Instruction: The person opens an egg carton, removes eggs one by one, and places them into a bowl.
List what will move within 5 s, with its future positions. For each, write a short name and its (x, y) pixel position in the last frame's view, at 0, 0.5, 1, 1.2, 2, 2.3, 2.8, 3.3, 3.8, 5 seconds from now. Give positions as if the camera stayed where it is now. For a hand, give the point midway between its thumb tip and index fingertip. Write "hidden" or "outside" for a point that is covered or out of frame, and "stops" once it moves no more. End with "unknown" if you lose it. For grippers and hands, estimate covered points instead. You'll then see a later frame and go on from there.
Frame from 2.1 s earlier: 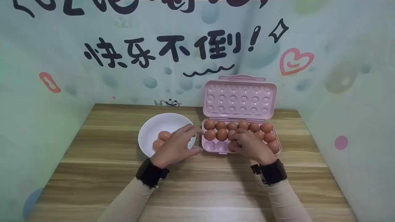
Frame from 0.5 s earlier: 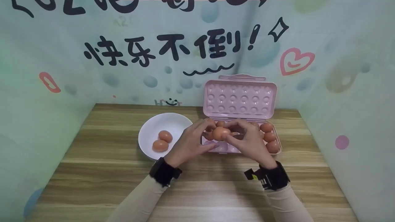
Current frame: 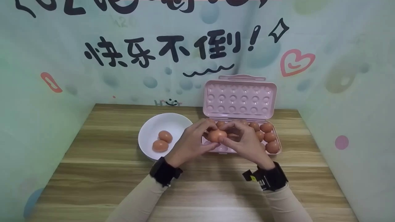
brown egg: (217, 136) (206, 133) (187, 131) (180, 131) (171, 143) (171, 146) (170, 146) (175, 144) stops
left hand: (217, 131) (205, 128) (187, 127) (181, 128) (169, 138) (169, 141) (168, 141) (175, 135) (192, 130) (216, 140)
right hand: (219, 130) (222, 127) (231, 125) (232, 126) (234, 127) (233, 129) (233, 129) (237, 130) (243, 132) (247, 140)

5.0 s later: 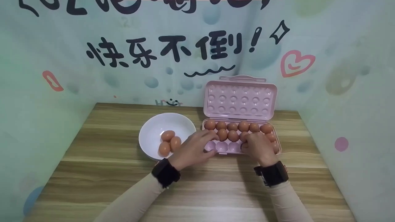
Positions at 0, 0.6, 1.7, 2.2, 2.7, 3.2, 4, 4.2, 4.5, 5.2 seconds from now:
brown egg: (245, 147) (247, 142) (219, 140) (213, 139) (191, 131) (175, 130) (156, 140) (156, 144) (156, 145) (160, 143)
left hand: (216, 140) (215, 138) (221, 136) (214, 135) (192, 128) (175, 128) (157, 135) (159, 138) (159, 140) (164, 137)
right hand: (246, 141) (245, 138) (220, 133) (223, 132) (231, 127) (231, 129) (231, 131) (231, 131) (231, 131) (243, 131)

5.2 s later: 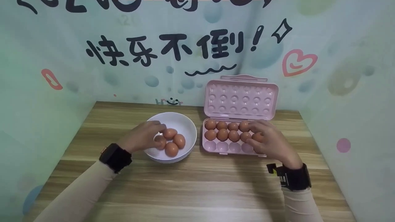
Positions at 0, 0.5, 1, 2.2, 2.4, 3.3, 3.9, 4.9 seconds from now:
brown egg: (259, 149) (259, 149) (259, 148) (251, 138) (245, 135) (222, 140) (210, 135) (163, 144)
left hand: (164, 137) (180, 132) (202, 135) (214, 137) (215, 135) (223, 137) (211, 132) (165, 140)
right hand: (244, 131) (255, 140) (257, 144) (250, 133) (242, 129) (222, 135) (229, 131) (241, 128)

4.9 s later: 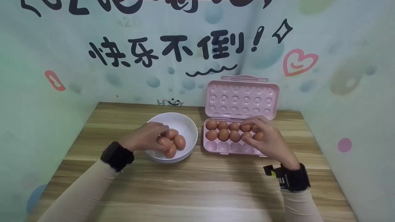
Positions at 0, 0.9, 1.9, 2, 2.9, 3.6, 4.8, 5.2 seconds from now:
brown egg: (164, 144) (158, 151) hidden hidden (158, 150) stops
brown egg: (274, 148) (274, 148) (274, 148) (274, 148) (272, 146) (271, 139) (218, 135) (209, 132)
left hand: (166, 140) (162, 145) (188, 136) (194, 137) (207, 141) (206, 138) (218, 131) (210, 128)
right hand: (242, 128) (241, 129) (269, 139) (271, 141) (273, 141) (269, 135) (220, 129) (220, 128)

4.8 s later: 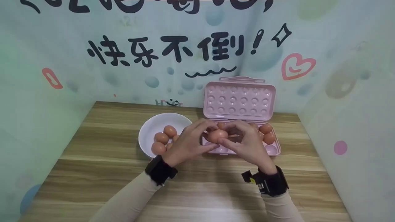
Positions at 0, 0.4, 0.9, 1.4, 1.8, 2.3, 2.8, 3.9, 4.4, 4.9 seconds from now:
brown egg: (218, 136) (208, 133) (176, 129) (163, 137) (163, 139) (163, 140) (163, 141) hidden hidden hidden
left hand: (217, 132) (209, 129) (177, 126) (165, 133) (167, 134) (165, 136) (164, 136) (196, 131) stops
right hand: (219, 130) (219, 129) (227, 127) (228, 127) (228, 127) (228, 128) (228, 128) (211, 128) (210, 131) (208, 131)

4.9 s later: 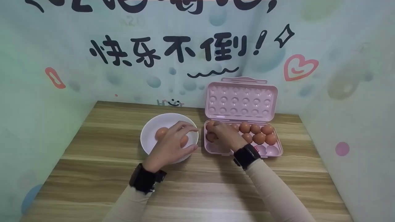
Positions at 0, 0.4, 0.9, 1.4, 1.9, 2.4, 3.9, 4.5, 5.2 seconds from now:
brown egg: (212, 136) (212, 136) (217, 130) (213, 136) (207, 141) (196, 136) (154, 140) (155, 144) (156, 143)
left hand: (197, 135) (196, 133) (197, 130) (203, 132) (206, 137) (197, 133) (154, 136) (156, 138) (159, 134)
right hand: (210, 132) (210, 131) (216, 126) (213, 132) (207, 136) (213, 132) (222, 129) (222, 129) (227, 129)

